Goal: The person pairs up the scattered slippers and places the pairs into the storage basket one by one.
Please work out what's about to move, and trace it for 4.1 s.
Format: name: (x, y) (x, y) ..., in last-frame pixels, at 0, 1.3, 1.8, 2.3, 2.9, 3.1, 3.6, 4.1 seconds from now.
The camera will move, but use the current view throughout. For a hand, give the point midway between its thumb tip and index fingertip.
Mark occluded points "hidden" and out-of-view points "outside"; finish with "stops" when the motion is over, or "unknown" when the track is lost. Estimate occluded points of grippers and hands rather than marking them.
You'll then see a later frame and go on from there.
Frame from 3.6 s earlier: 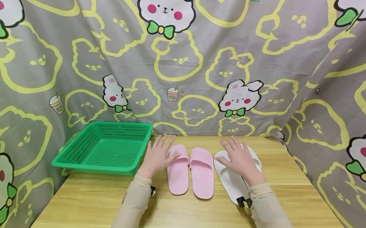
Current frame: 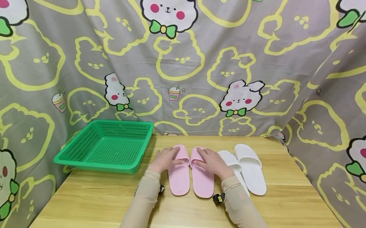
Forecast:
pink slipper: (179, 170) (179, 171) (179, 166) (177, 163) (177, 161) (177, 159) (178, 157) (178, 156)
pink slipper: (202, 172) (203, 171) (203, 167) (204, 164) (206, 161) (206, 160) (208, 157) (210, 155)
left hand: (183, 155) (182, 154) (179, 150) (176, 147) (175, 147) (174, 146) (174, 144) (173, 143)
right hand: (196, 156) (198, 154) (200, 151) (203, 148) (207, 146) (208, 145) (211, 143) (215, 141)

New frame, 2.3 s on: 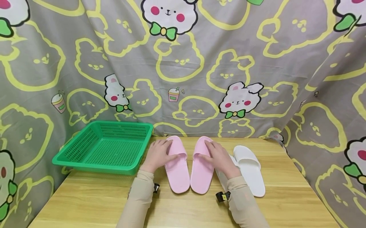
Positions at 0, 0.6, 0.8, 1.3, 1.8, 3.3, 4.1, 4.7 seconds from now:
pink slipper: (177, 164) (176, 162) (176, 160) (177, 158) (177, 157) (174, 144) (171, 142) (173, 141)
pink slipper: (203, 165) (205, 162) (206, 161) (207, 158) (210, 156) (217, 146) (220, 143) (217, 143)
left hand: (175, 148) (174, 148) (174, 147) (173, 145) (173, 144) (165, 137) (161, 134) (162, 134)
right hand: (202, 149) (206, 147) (207, 146) (210, 144) (214, 142) (227, 136) (231, 136) (227, 136)

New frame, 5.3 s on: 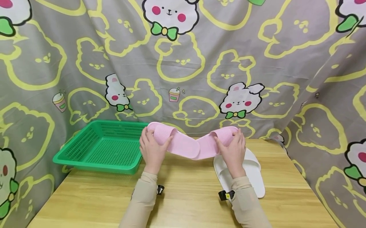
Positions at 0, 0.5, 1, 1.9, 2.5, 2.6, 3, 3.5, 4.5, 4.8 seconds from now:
pink slipper: (173, 141) (174, 139) (180, 140) (184, 141) (185, 142) (186, 142) (186, 143) (189, 142) (195, 142) (196, 143)
left hand: (162, 134) (164, 134) (171, 134) (175, 136) (176, 137) (176, 137) (176, 138) (180, 139) (188, 140) (187, 143)

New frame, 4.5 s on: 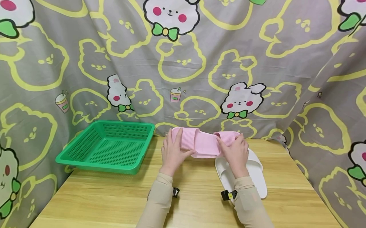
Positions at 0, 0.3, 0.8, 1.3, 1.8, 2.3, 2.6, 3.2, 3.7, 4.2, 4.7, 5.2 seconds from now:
left hand: (189, 140) (188, 143) (188, 145) (189, 146) (191, 146) (193, 147) stops

